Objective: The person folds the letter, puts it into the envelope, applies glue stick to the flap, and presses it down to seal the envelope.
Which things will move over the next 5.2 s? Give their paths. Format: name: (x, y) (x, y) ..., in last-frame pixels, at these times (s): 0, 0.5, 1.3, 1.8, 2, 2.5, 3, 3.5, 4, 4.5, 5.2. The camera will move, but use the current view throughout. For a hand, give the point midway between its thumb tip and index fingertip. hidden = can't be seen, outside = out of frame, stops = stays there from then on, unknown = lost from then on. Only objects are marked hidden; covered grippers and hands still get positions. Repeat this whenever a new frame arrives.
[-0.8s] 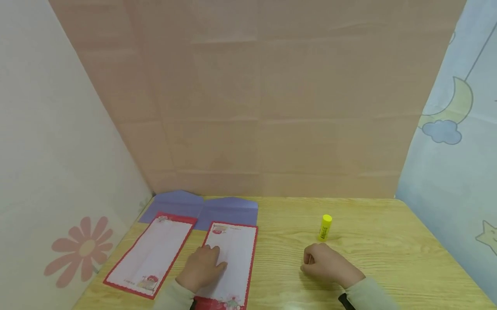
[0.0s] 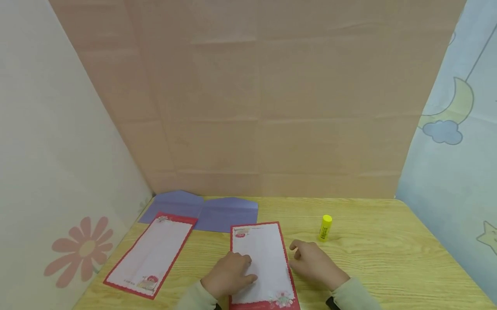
red-bordered letter paper: (261, 263) (274, 266) (274, 264) (274, 264) (273, 263) (276, 262) (275, 260) (274, 252) (278, 250) (278, 247) (276, 244)
left hand: (256, 280) (267, 282) (260, 290) (260, 290) (260, 291) (262, 291) (261, 274) (249, 250) (251, 252) (252, 251) (248, 243)
right hand: (295, 261) (298, 256) (294, 250) (291, 240) (292, 237) (298, 242) (296, 252) (299, 245) (300, 237) (302, 233) (305, 245)

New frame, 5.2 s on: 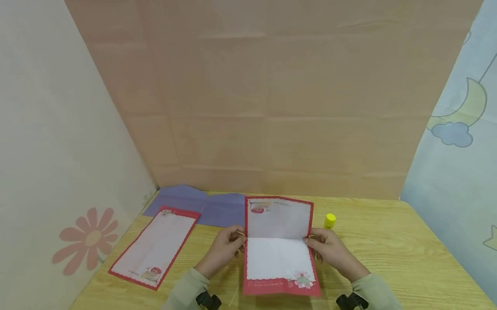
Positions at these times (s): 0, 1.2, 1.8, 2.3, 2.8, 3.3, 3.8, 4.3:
red-bordered letter paper: (279, 241) (277, 259) (276, 261) (276, 270) (279, 278) (279, 279) (283, 267) (281, 254)
left hand: (250, 239) (258, 244) (275, 250) (278, 258) (282, 264) (280, 265) (269, 265) (261, 255)
right hand: (307, 244) (302, 242) (291, 243) (284, 247) (281, 251) (285, 252) (292, 243) (298, 244)

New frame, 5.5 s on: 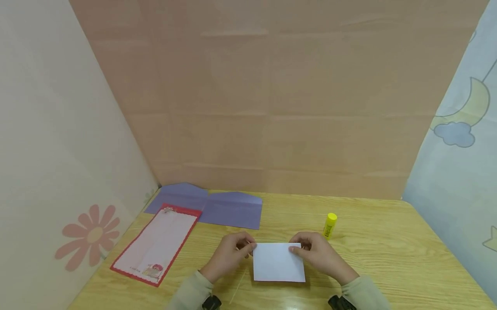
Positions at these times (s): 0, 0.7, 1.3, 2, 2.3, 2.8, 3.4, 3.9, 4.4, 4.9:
red-bordered letter paper: (279, 262) (282, 264) (283, 267) (283, 264) (288, 254) (288, 250) (288, 246) (287, 242) (286, 227) (279, 221)
purple envelope: (232, 211) (232, 211) (232, 210) (245, 219) (251, 229) (264, 255) (270, 259) (270, 259) (272, 258) (275, 260)
left hand: (260, 249) (233, 236) (234, 236) (247, 250) (251, 262) (266, 295) (257, 264) stops
right hand: (293, 251) (299, 256) (301, 260) (301, 256) (305, 247) (307, 243) (308, 241) (308, 238) (309, 231) (302, 229)

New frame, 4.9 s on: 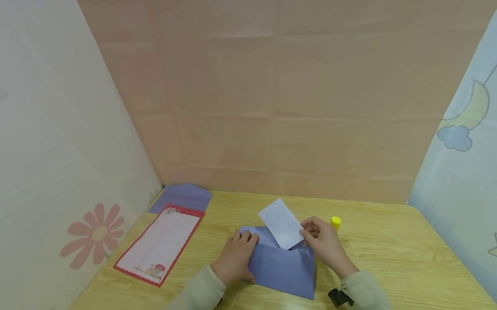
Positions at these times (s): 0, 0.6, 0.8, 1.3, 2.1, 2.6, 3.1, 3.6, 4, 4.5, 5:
red-bordered letter paper: (282, 224) (279, 242) (277, 245) (285, 235) (288, 223) (292, 237) hidden hidden hidden hidden hidden
purple envelope: (277, 263) (278, 263) (278, 263) (281, 252) (274, 226) (280, 235) (281, 236) (282, 237) (282, 239) (282, 239) (284, 248)
left hand: (259, 269) (260, 268) (260, 268) (262, 251) (257, 241) (258, 242) (259, 242) (261, 242) (261, 244) (266, 250) (250, 234)
right hand: (306, 232) (298, 246) (296, 250) (301, 245) (301, 238) (298, 240) (295, 242) (295, 243) (295, 243) (295, 236) (295, 241)

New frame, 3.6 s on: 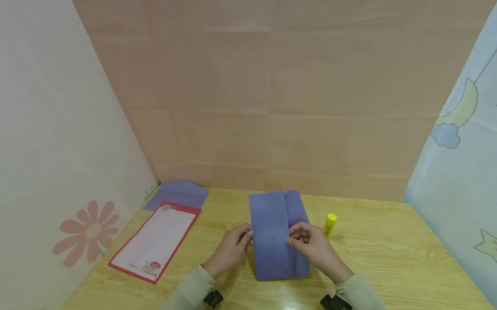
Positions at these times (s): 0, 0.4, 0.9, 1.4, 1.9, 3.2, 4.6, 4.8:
purple envelope: (278, 235) (278, 237) (277, 237) (279, 246) (281, 248) (278, 244) stops
yellow glue stick: (329, 225) (329, 225) (329, 225) (329, 225) (329, 225) (329, 225) (321, 226) (313, 228)
left hand: (257, 240) (257, 241) (262, 248) (246, 231) (259, 263) (257, 263) (251, 256) (256, 253)
right hand: (291, 240) (291, 241) (291, 234) (291, 238) (287, 239) (295, 240) (323, 229) (315, 227)

